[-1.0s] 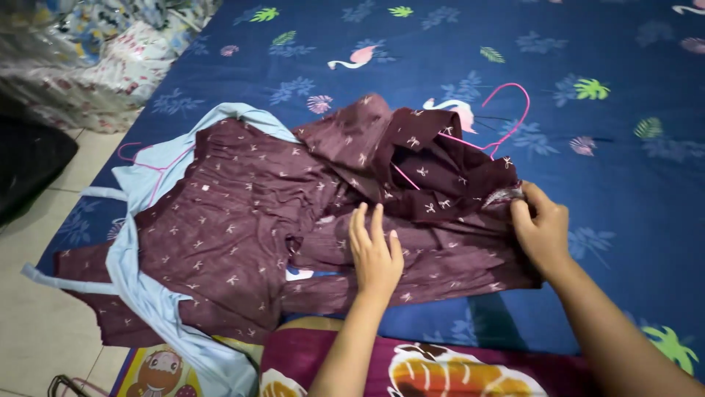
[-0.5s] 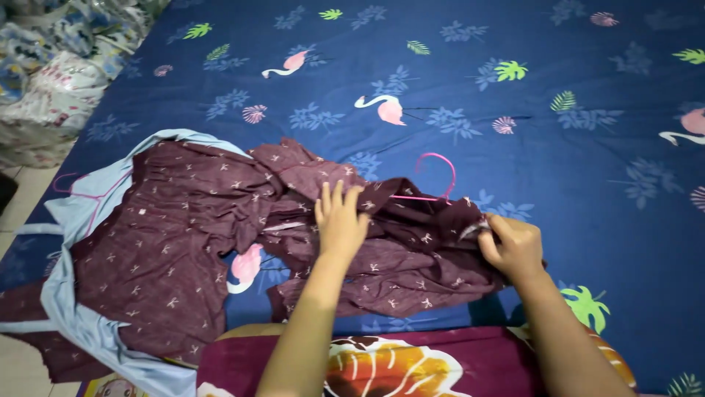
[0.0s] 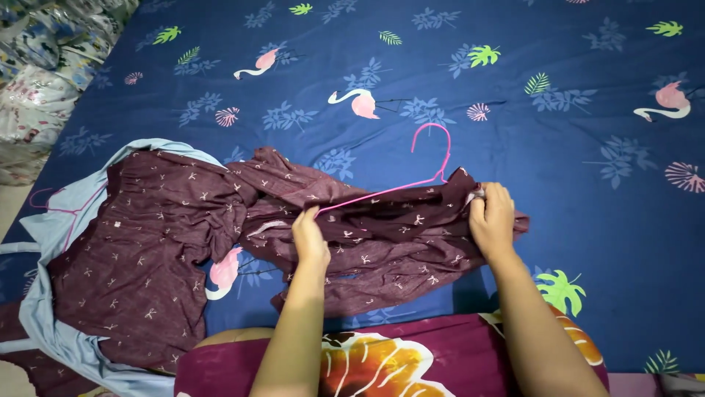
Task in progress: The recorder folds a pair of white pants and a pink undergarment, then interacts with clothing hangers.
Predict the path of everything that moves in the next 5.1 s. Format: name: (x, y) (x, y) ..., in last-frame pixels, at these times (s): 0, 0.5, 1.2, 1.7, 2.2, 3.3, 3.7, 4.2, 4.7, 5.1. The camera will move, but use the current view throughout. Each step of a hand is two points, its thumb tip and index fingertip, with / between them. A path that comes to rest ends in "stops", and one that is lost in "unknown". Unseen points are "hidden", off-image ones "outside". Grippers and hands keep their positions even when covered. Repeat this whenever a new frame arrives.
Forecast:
maroon bow-print top: (386, 237) (387, 233) (384, 240) (375, 240) (353, 234) stops
pink wire hanger: (413, 187) (415, 176) (394, 218) (352, 224) (308, 235) (143, 268) (26, 367) outside outside outside
left hand: (316, 207)/(321, 201) (346, 203)/(302, 183) (372, 222)/(366, 216) (307, 238)/(303, 233) (255, 245)/(252, 239) (201, 320)/(159, 314) outside outside outside outside
right hand: (479, 196)/(478, 189) (480, 194)/(474, 185) (462, 204)/(457, 193) (469, 201)/(471, 175) (434, 215)/(412, 220) (251, 330)/(256, 329) outside outside outside outside

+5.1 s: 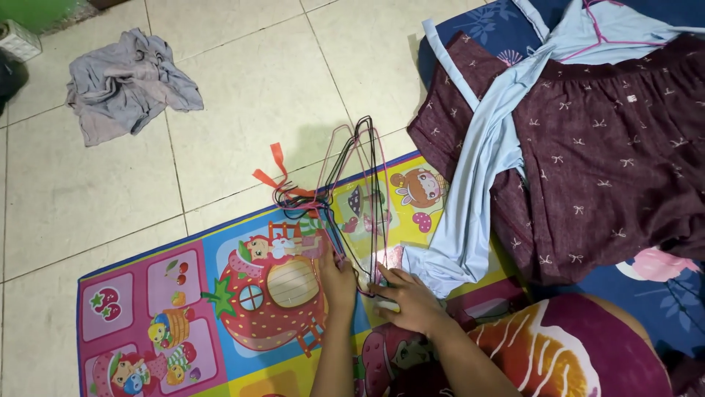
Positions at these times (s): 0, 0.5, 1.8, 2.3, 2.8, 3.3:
pink wire hanger: (352, 198) (350, 198) (362, 196) (364, 189) (365, 191) (372, 190)
bunch of dark wire hangers: (349, 201) (349, 201) (361, 200) (362, 193) stops
left hand: (346, 259)/(328, 240) (360, 249)/(332, 232) (359, 244)/(355, 244) (365, 234)/(360, 233) (366, 234)/(356, 230) (394, 228)/(356, 217)
right hand: (379, 314)/(368, 288) (378, 308)/(373, 272) (384, 289)/(381, 271) (402, 275)/(392, 261) (402, 281)/(391, 265) (415, 266)/(415, 244)

